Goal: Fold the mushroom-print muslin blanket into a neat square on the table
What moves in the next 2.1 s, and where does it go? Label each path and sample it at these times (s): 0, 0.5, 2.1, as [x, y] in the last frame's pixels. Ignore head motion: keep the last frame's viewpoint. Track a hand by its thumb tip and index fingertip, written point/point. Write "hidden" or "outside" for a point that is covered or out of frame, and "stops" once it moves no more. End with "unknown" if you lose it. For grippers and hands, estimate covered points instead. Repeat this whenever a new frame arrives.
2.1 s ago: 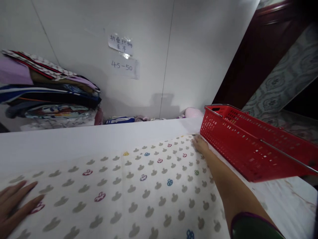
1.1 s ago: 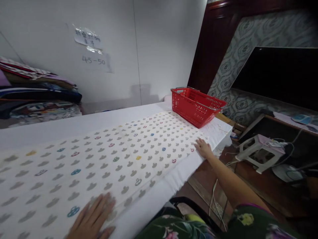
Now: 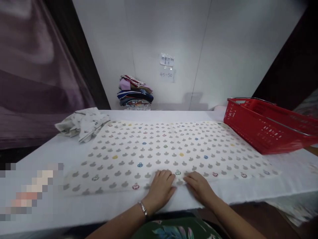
left hand: [173, 188]/[176, 181] [164, 188]/[167, 185] [109, 153]/[107, 148]
right hand: [188, 183]/[183, 180] [181, 186]/[174, 183] [168, 136]/[171, 130]

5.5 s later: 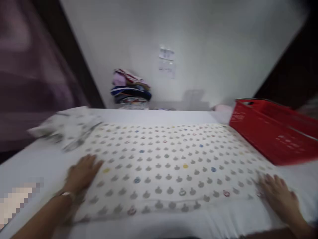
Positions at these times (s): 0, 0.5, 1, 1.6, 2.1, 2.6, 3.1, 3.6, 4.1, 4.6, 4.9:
mushroom-print muslin blanket: [168, 158] [168, 158] [168, 158] [167, 161] [159, 156] [130, 167] [142, 162] [143, 161] [142, 162] [145, 159] [151, 161]
left hand: [94, 167]/[92, 161] [62, 191]/[59, 185] [44, 209]/[30, 217] [58, 200]/[60, 198] [64, 205]/[68, 201] [20, 215]/[23, 211] [18, 220]/[19, 219] [18, 222]/[22, 219] [20, 223]/[22, 222] [7, 224]/[17, 229] [8, 228]/[13, 236]

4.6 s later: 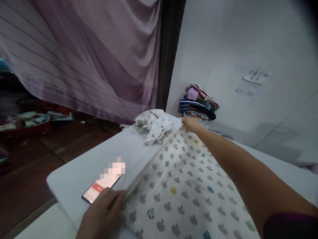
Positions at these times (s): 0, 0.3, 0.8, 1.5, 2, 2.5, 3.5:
mushroom-print muslin blanket: [219, 199] [227, 208] [233, 219] [228, 221] [240, 230] [252, 235] [246, 219]
left hand: [125, 194]/[124, 200] [128, 202]/[124, 207] [123, 204]/[120, 212] outside/[134, 234] outside outside unknown
right hand: [185, 123]/[182, 122] [192, 125]/[188, 123] [196, 129]/[189, 127] [190, 128]/[185, 126] [200, 127]/[195, 126] [242, 132]/[236, 130] outside

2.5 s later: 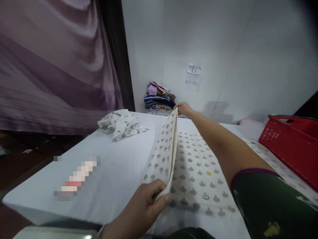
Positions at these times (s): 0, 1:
mushroom-print muslin blanket: [196, 169] [221, 162]
left hand: [168, 195]/[162, 204] [271, 195]/[262, 193]
right hand: [176, 110]/[173, 110] [232, 133]/[230, 131]

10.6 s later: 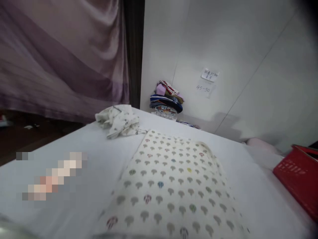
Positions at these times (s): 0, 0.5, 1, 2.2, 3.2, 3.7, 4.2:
mushroom-print muslin blanket: [174, 176] [174, 176] [174, 176] [176, 178] [208, 105] [174, 160] [170, 167]

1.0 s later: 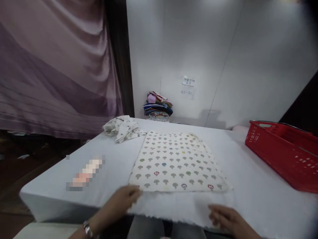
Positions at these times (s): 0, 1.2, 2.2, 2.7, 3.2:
mushroom-print muslin blanket: [175, 158] [175, 160] [185, 103] [171, 148] [168, 154]
left hand: [140, 190]/[138, 200] [135, 182]/[130, 176] [146, 82]/[145, 81] [138, 157]/[135, 154] [129, 165]/[128, 161]
right hand: [214, 212]/[209, 208] [219, 177]/[227, 172] [227, 94]/[234, 89] [210, 169]/[212, 166] [211, 177]/[214, 174]

